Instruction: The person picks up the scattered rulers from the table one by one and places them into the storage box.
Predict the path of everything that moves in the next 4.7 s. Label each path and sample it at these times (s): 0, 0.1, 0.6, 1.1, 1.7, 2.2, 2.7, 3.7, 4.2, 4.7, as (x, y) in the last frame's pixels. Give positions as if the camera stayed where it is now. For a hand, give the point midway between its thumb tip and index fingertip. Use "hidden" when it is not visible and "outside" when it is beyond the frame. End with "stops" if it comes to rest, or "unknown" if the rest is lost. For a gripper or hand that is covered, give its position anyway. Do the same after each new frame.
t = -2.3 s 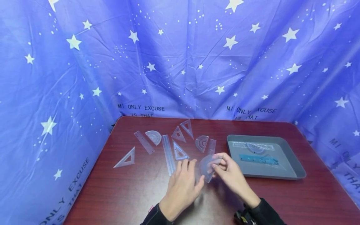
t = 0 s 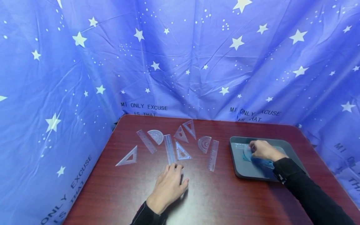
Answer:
short clear ruler: (147, 141) (147, 141) (147, 141) (147, 141) (143, 136) hidden hidden (141, 132) (148, 131) (166, 138)
left hand: (188, 174) (187, 175) (178, 167) (159, 150) (152, 141) (150, 137) (148, 138) (147, 138) (151, 133) (167, 141)
right hand: (255, 153) (255, 154) (253, 152) (241, 155) (226, 187) (223, 194) (223, 194) (225, 195) (223, 187) (219, 180)

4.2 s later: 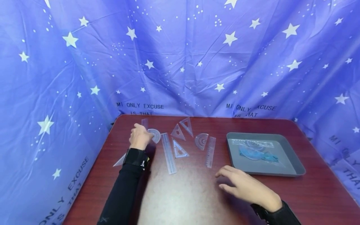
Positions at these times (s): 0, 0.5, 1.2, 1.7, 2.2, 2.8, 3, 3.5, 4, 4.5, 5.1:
short clear ruler: (143, 130) (161, 137) (189, 152) (198, 158) (199, 160) (200, 160) (200, 161) (212, 160) (232, 148) (249, 147) (253, 154)
left hand: (147, 133) (163, 139) (189, 157) (197, 165) (199, 166) (200, 165) (201, 165) (195, 164) (184, 164) (180, 165) (174, 167)
right hand: (220, 183) (216, 177) (206, 164) (203, 166) (202, 167) (203, 165) (204, 164) (215, 157) (234, 146) (250, 145) (257, 154)

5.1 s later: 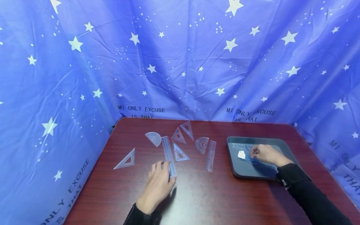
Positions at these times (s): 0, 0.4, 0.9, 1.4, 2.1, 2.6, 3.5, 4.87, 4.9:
short clear ruler: (253, 157) (253, 158) (254, 159) (256, 160) (259, 162) stops
clear triangular set square: (127, 161) (127, 161) (127, 161) (127, 161) (130, 157) (130, 156) (131, 156) (171, 162) (173, 162)
left hand: (174, 170) (174, 171) (170, 168) (160, 163) (133, 159) (132, 161) (132, 161) (174, 164) (175, 164)
right hand: (257, 158) (258, 157) (256, 154) (245, 153) (237, 170) (236, 182) (232, 189) (210, 172) (210, 172)

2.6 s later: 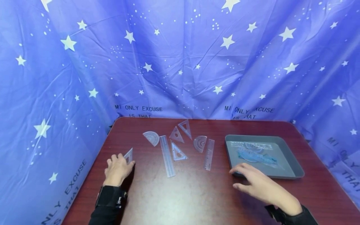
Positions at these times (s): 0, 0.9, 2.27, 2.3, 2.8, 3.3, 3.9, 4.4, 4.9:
clear triangular set square: (127, 157) (128, 156) (168, 163) (169, 163) (186, 167) (194, 169) (196, 170) (199, 173) (219, 166)
left hand: (129, 161) (130, 161) (171, 163) (172, 164) (188, 168) (196, 171) (199, 173) (201, 174) (192, 176)
right hand: (234, 182) (230, 188) (208, 172) (208, 172) (199, 169) (197, 170) (199, 171) (207, 167) (224, 159)

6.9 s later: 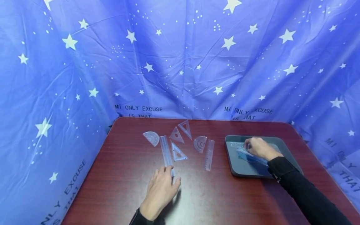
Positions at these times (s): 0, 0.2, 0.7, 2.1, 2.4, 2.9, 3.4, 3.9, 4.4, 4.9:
long clear ruler: (167, 156) (167, 156) (167, 156) (165, 149) (165, 146) (165, 146) (164, 149) (177, 148) (193, 156) (202, 160)
left hand: (179, 174) (177, 173) (173, 169) (169, 151) (167, 152) (166, 153) (166, 154) (178, 154) (195, 160) (203, 163)
right hand: (252, 151) (252, 152) (252, 151) (227, 164) (227, 165) (228, 165) (228, 166) (222, 161) (213, 161) (208, 163)

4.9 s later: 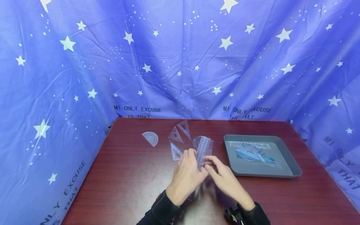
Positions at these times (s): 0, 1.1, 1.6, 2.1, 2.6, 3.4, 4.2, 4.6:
long clear ruler: (200, 159) (204, 165) (208, 168) (219, 166) (237, 160) (250, 149) stops
left hand: (202, 162) (205, 165) (205, 164) (193, 166) (183, 168) (181, 171) stops
right hand: (207, 163) (208, 162) (212, 162) (221, 160) (237, 154) (250, 148) (253, 150) (253, 151)

